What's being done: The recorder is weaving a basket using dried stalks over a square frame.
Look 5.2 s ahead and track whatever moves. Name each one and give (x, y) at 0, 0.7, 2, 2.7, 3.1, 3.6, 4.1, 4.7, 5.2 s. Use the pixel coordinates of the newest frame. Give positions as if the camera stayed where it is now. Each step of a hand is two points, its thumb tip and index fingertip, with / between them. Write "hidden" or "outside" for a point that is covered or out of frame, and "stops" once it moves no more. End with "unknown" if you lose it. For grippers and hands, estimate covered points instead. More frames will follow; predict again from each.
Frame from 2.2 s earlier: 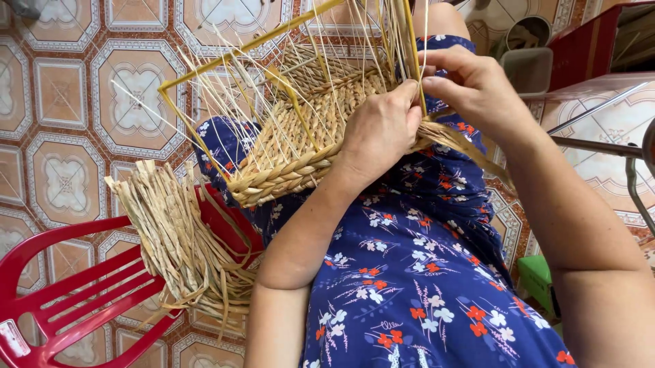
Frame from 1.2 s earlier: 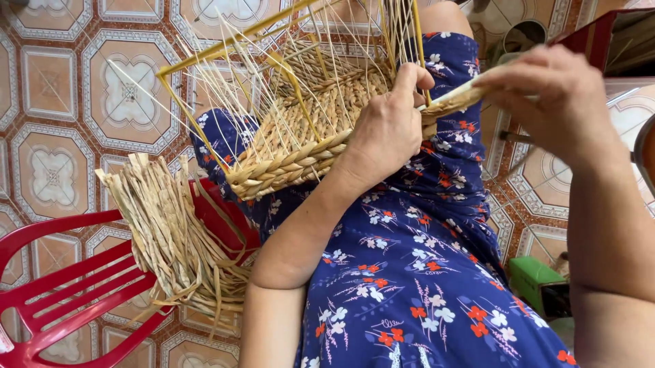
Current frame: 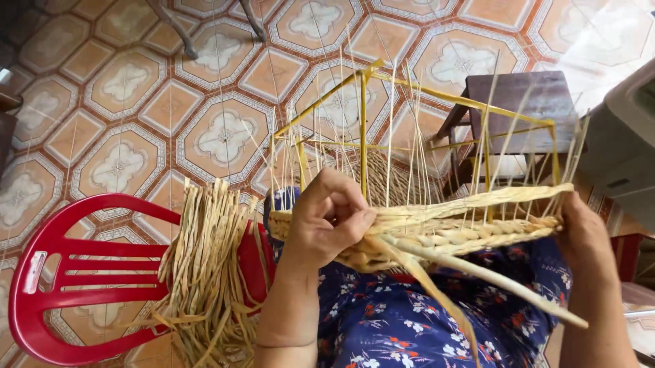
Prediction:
woven basket on yellow frame: (414, 210) (424, 205) (418, 195) (415, 196) (421, 200) (431, 201) (426, 200) (423, 199) (416, 197)
left hand: (367, 211)/(354, 207) (321, 213)/(319, 204) (325, 197)/(326, 197) (339, 197)/(342, 199) (333, 188)/(333, 190) (354, 202)/(349, 201) (341, 204)/(341, 199) (351, 208)/(353, 203) (330, 194)/(328, 192)
right hand: (569, 192)/(553, 190) (528, 218)/(540, 208) (341, 199)/(340, 191) (391, 232)/(395, 218) (348, 252)/(357, 220) (372, 198)/(364, 188) (352, 202)/(353, 194) (359, 222)/(363, 199) (371, 227)/(371, 219)

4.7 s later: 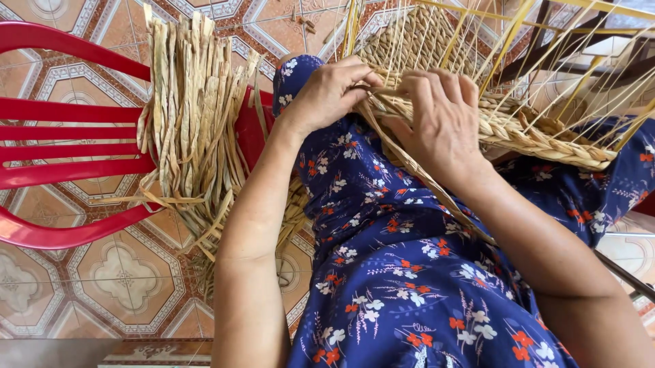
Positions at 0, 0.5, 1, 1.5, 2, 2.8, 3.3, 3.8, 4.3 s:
woven basket on yellow frame: (481, 94) (471, 90) (469, 83) (480, 89) (476, 91) stops
left hand: (372, 96)/(377, 89) (347, 72)/(344, 68) (378, 104)/(382, 92) (372, 86)/(371, 81) (372, 91)/(370, 85) (387, 87)/(393, 88) (390, 85)/(386, 79) (390, 89)/(383, 83) (404, 93)/(405, 93)
right hand: (387, 118)/(402, 86) (401, 126)/(403, 114) (427, 112)/(430, 106) (390, 75)/(392, 65) (380, 85)/(389, 70) (442, 138)/(452, 124) (390, 158)/(402, 126) (418, 118)/(413, 108) (414, 122)/(415, 116)

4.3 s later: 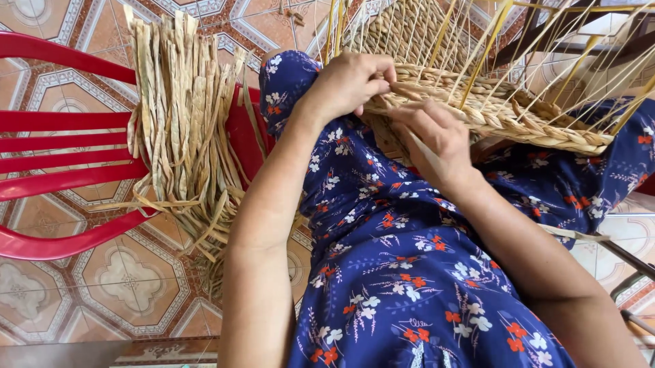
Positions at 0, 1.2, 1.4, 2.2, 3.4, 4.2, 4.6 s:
left hand: (390, 84)/(391, 84) (404, 95)/(400, 91) (396, 89)/(393, 85) (410, 92)/(407, 97) (416, 101)/(413, 91) (431, 100)/(429, 88) (391, 77)/(395, 59)
right hand: (399, 115)/(399, 109) (430, 115)/(431, 107) (426, 102)/(421, 86) (448, 123)/(458, 107) (437, 106)/(437, 93) (433, 108)/(443, 101) (439, 108)/(442, 107)

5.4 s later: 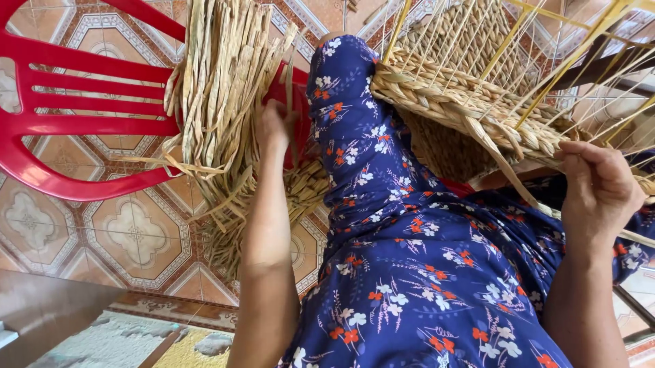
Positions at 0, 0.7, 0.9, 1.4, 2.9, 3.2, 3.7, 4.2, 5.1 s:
woven basket on yellow frame: (491, 92) (521, 100) (521, 100) (521, 100) (526, 98) (526, 101) (527, 101) (522, 102) (518, 102)
single dried stalk: (290, 102) (462, 124) (518, 165) (577, 208) (606, 181) (618, 186) (635, 192) (597, 122) (563, 156)
left hand: (299, 114)/(281, 109) (415, 174)/(428, 174) (458, 193)/(468, 182) (473, 160)/(480, 151) (471, 118)/(469, 114) (484, 93)/(481, 84) (490, 104)/(482, 103) (490, 100)/(490, 98) (497, 99)/(499, 105)
right hand: (574, 153)/(570, 147) (481, 151)/(471, 109) (586, 144)/(572, 146) outside (478, 114)/(489, 106) (486, 149)/(505, 140) (523, 129)/(522, 121) (533, 121)/(526, 117) (577, 175)/(593, 176)

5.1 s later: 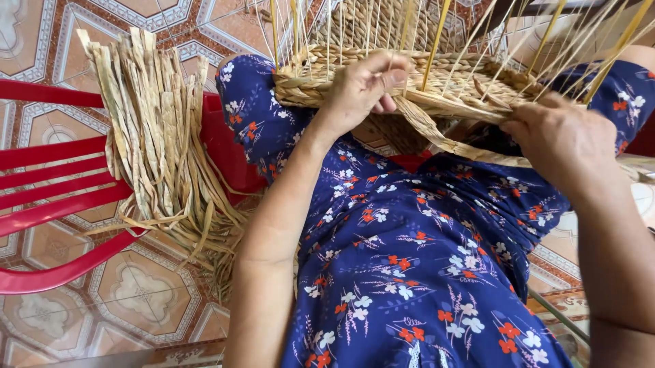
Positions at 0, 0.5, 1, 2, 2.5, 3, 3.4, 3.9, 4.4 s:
single dried stalk: (481, 110) (551, 127) (561, 123) (459, 57) (473, 75) (535, 130) (529, 129) (506, 124) (527, 143)
left hand: (402, 77)/(410, 79) (419, 76)/(413, 71) (428, 85)/(420, 80) (419, 80)/(426, 81) (275, 68)/(263, 45) (282, 89)/(262, 58) (340, 82)/(339, 56) (430, 79)/(429, 78) (419, 86)/(423, 85)
right hand: (503, 123)/(519, 119) (435, 116)/(437, 108) (463, 86)/(473, 80) (462, 102)/(455, 91) (496, 119)/(485, 108) (587, 144)/(594, 148) (472, 167)/(479, 153) (482, 160)/(475, 149) (479, 52)/(477, 54)

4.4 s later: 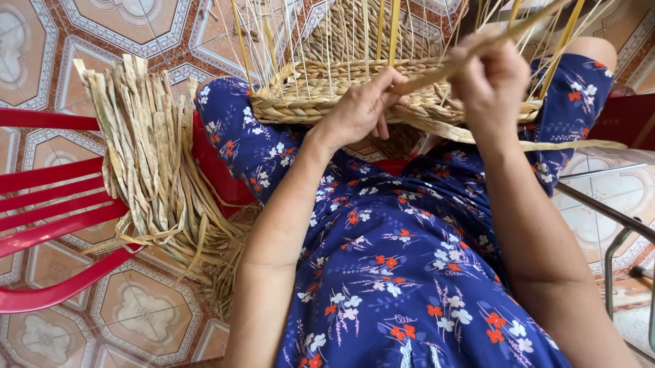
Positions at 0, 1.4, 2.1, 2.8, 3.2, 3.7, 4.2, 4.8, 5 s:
left hand: (398, 94)/(401, 92) (413, 97)/(419, 86) (421, 105)/(417, 91) (432, 104)/(440, 96) (430, 87)/(432, 93) (437, 113)/(444, 65) (437, 99)/(439, 94) (442, 97)/(439, 98) (447, 103)/(454, 101)
right hand: (449, 60)/(448, 62) (446, 139)/(453, 132) (444, 98)/(444, 92) (471, 115)/(480, 90) (471, 136)/(478, 128) (468, 148)/(475, 141) (469, 98)/(470, 81) (475, 110)/(467, 102) (485, 118)/(497, 99)

